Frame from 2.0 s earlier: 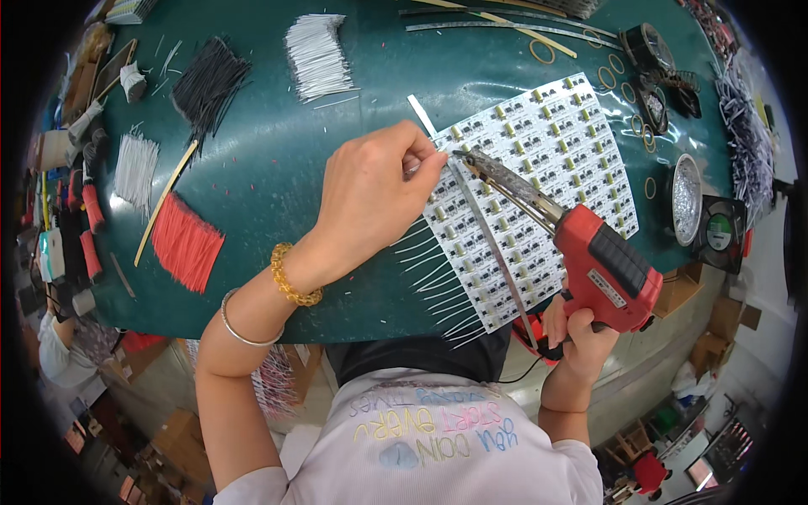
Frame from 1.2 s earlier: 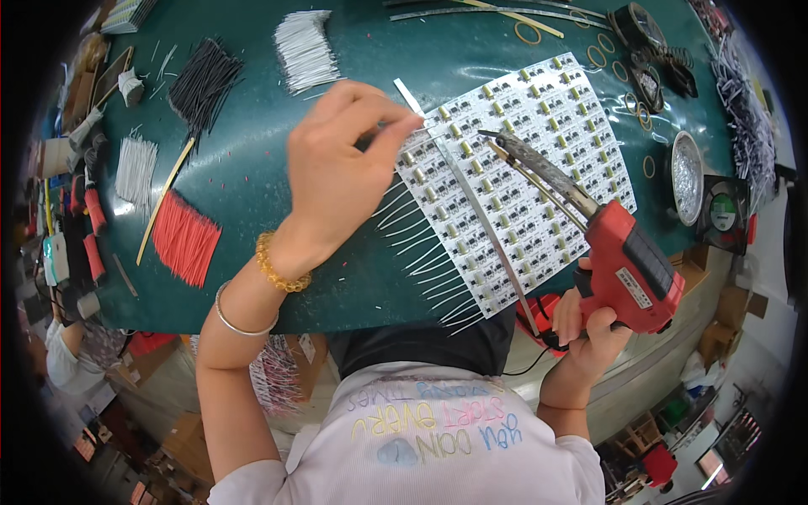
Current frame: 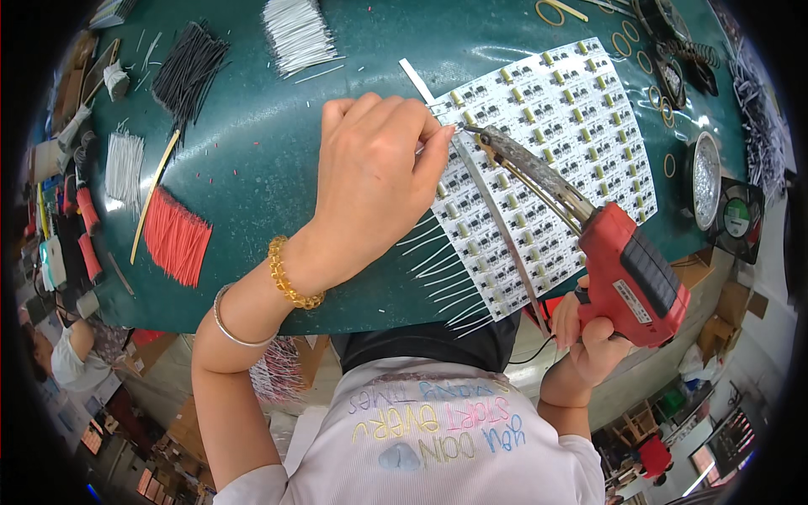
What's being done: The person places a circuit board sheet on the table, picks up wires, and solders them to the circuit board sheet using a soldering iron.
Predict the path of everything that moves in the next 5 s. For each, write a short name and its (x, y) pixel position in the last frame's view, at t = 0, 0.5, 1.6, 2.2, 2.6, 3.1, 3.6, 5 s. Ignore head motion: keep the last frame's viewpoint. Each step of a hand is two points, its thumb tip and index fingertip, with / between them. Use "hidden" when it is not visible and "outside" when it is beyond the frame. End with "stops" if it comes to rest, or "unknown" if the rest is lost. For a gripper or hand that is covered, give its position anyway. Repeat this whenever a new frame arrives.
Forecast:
red soldering gun: (612, 237) (624, 246) (625, 251) (610, 250) (619, 250) (625, 255) (638, 270) (616, 287)
small bunch of white wires: hidden hidden (409, 150) hidden hidden hidden (429, 164) hidden
right hand: (605, 323)/(590, 269) (589, 329)/(604, 278) (612, 338)/(603, 264) (601, 336)/(587, 281) (610, 335)/(593, 275) (607, 340)/(597, 278) (619, 354)/(600, 278) (594, 362)/(589, 299)

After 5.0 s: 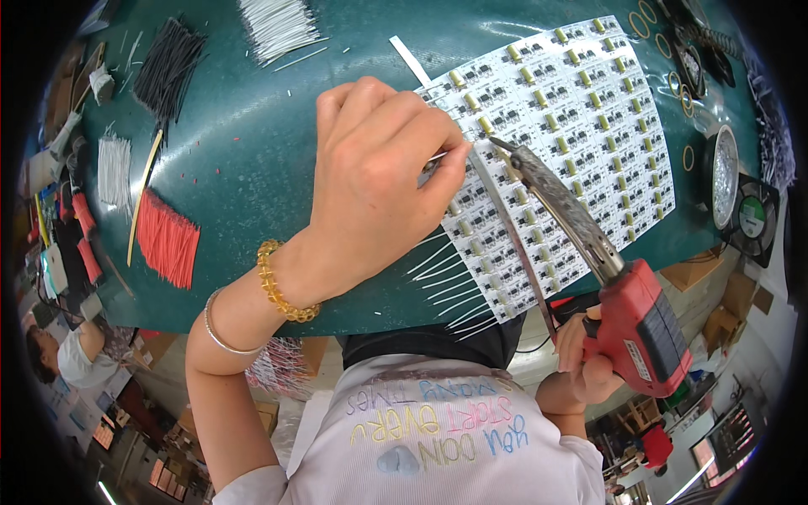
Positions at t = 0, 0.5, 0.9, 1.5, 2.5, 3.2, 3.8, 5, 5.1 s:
red soldering gun: (630, 289) (651, 295) (657, 300) (651, 296) (649, 305) (633, 284) (642, 302) (622, 294) (619, 284)
small bunch of white wires: hidden hidden hidden hidden (439, 152) (440, 164) (440, 174) (443, 176) hidden
right hand: (602, 371)/(601, 299) (615, 379)/(609, 294) (622, 373)/(616, 304) (618, 363)/(613, 302) (617, 392)/(614, 302) (611, 375)/(599, 302) (612, 388)/(607, 304) (591, 377)/(590, 301) (582, 370)/(593, 298)

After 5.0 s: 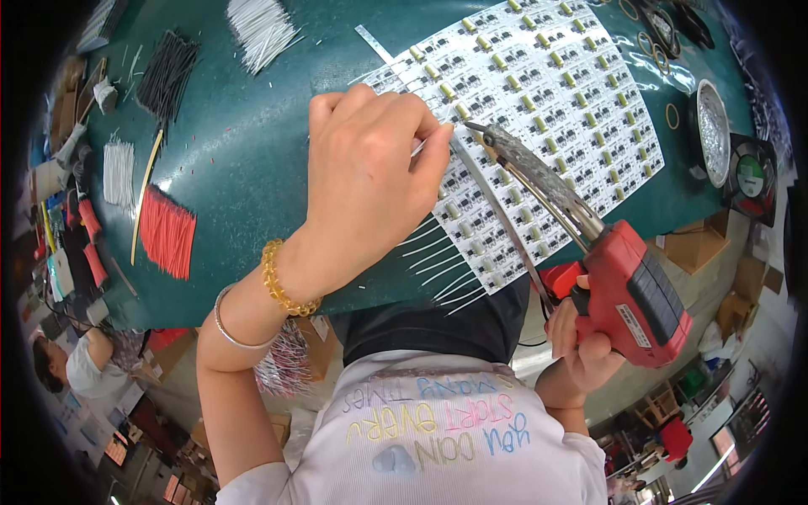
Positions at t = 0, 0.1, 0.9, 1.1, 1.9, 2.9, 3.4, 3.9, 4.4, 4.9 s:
red soldering gun: (619, 256) (614, 248) (617, 248) (611, 246) (622, 256) (633, 272) (623, 267) (629, 267) (640, 280) (620, 280)
small bunch of white wires: (418, 148) hidden hidden hidden hidden (409, 171) (420, 171) (425, 166) (413, 156) (435, 168)
left hand: (441, 135)/(425, 146) (442, 135)/(423, 147) (443, 132)/(429, 147) (444, 132)/(430, 147) (442, 133)/(430, 146) (447, 166)/(429, 169) (448, 155)/(429, 166) (456, 151)/(433, 164) (398, 151)/(391, 152) (451, 154)/(437, 163)
right hand: (594, 347)/(587, 271) (583, 341)/(590, 267) (598, 345)/(585, 264) (597, 340)/(587, 263) (593, 356)/(596, 269) (611, 370)/(600, 270) (603, 361)/(589, 278) (599, 360)/(599, 285) (614, 370)/(603, 284) (599, 370)/(585, 288)

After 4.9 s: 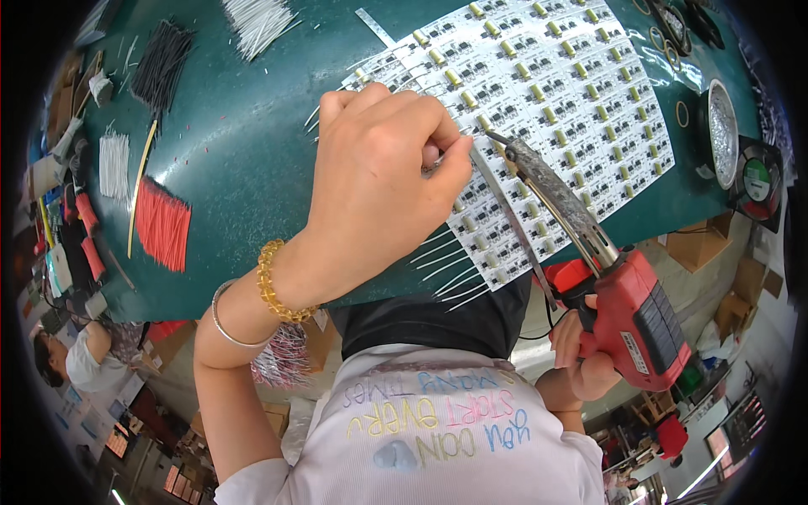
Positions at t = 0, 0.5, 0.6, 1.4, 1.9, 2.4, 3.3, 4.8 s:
red soldering gun: (626, 279) (615, 279) (619, 279) (633, 299) (617, 291) (634, 290) (651, 278) (618, 299)
left hand: (454, 144)/(439, 152) (450, 146)/(437, 155) (450, 145)/(437, 154) (461, 162)/(454, 164) (457, 156)/(451, 163) (458, 154)/(452, 158) (262, 30)/(252, 38) (440, 180)/(431, 180)
right hand: (602, 372)/(590, 286) (594, 367)/(582, 292) (595, 365)/(590, 292) (604, 380)/(595, 293) (584, 369)/(581, 303) (606, 375)/(599, 284) (626, 352)/(616, 288) (590, 379)/(584, 298)

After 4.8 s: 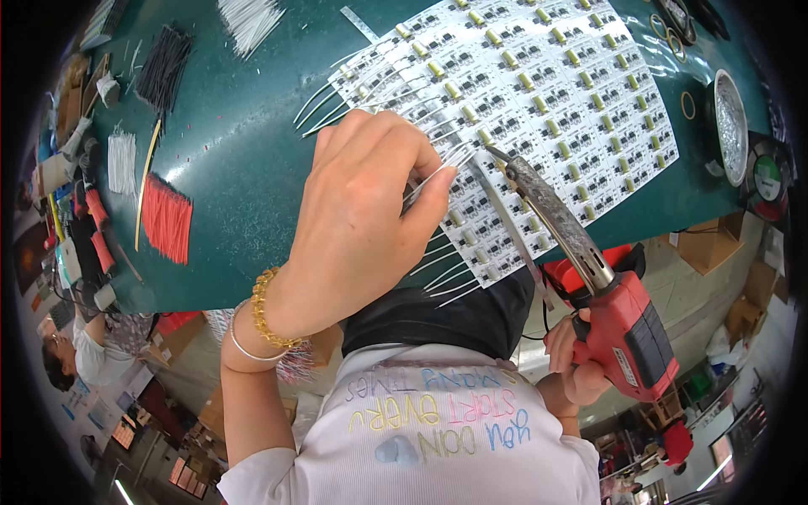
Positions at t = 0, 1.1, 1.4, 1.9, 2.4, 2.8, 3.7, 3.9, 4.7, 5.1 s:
red soldering gun: (619, 300) (623, 299) (625, 315) (621, 309) (646, 318) (624, 324) (623, 331) (620, 334) (625, 330) (643, 331)
small bunch of white wires: (427, 181) (434, 183) (432, 197) (437, 197) (450, 173) (441, 204) (435, 205) (442, 216) (451, 213) (415, 238)
left hand: (431, 173)/(420, 173) (439, 175)/(427, 177) (443, 186)/(431, 191) (441, 187)/(432, 189) (431, 177)/(433, 182) (466, 184)/(457, 194) (466, 180)/(455, 188) (469, 192)/(457, 201) (468, 192)/(458, 201) (454, 200)/(458, 201)
right hand: (586, 383)/(584, 298) (587, 375)/(595, 294) (590, 391)/(591, 303) (585, 382)/(582, 316) (613, 393)/(602, 304) (599, 406)/(592, 318) (590, 404)/(591, 313) (592, 411)/(589, 320) (593, 406)/(590, 317) (610, 401)/(603, 316)

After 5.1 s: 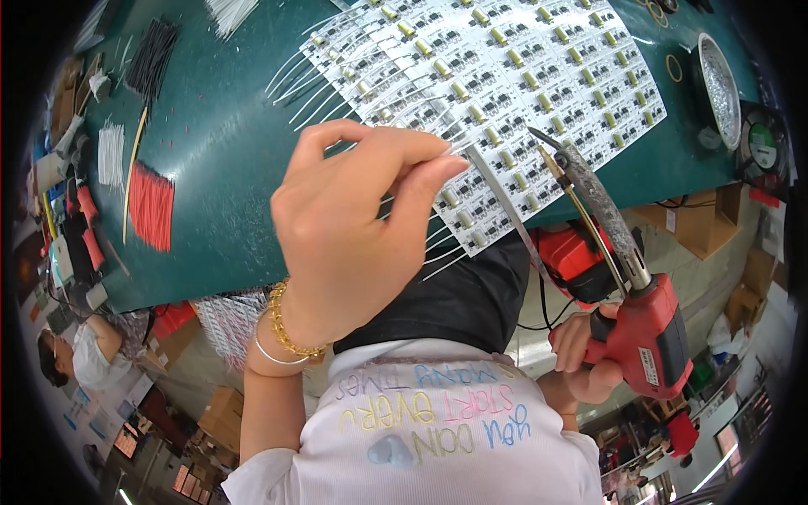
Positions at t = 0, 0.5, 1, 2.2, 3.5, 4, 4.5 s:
red soldering gun: (648, 303) (636, 315) (613, 314) (615, 316) (617, 325) (623, 327) (631, 336)
small bunch of white wires: (389, 201) (433, 180) (443, 182) (453, 184) (448, 201) (447, 201) (430, 226)
left hand: (429, 161)/(432, 158) (461, 161)/(448, 164) (460, 159)/(451, 170) (466, 166)/(460, 170) (470, 179)/(464, 188) (469, 181)/(463, 189) (441, 202)/(443, 198)
right hand: (617, 382)/(603, 291) (604, 400)/(594, 295) (567, 363)/(564, 345) (580, 393)/(575, 323) (569, 394)/(577, 327) (586, 403)/(583, 312) (594, 415)/(595, 321)

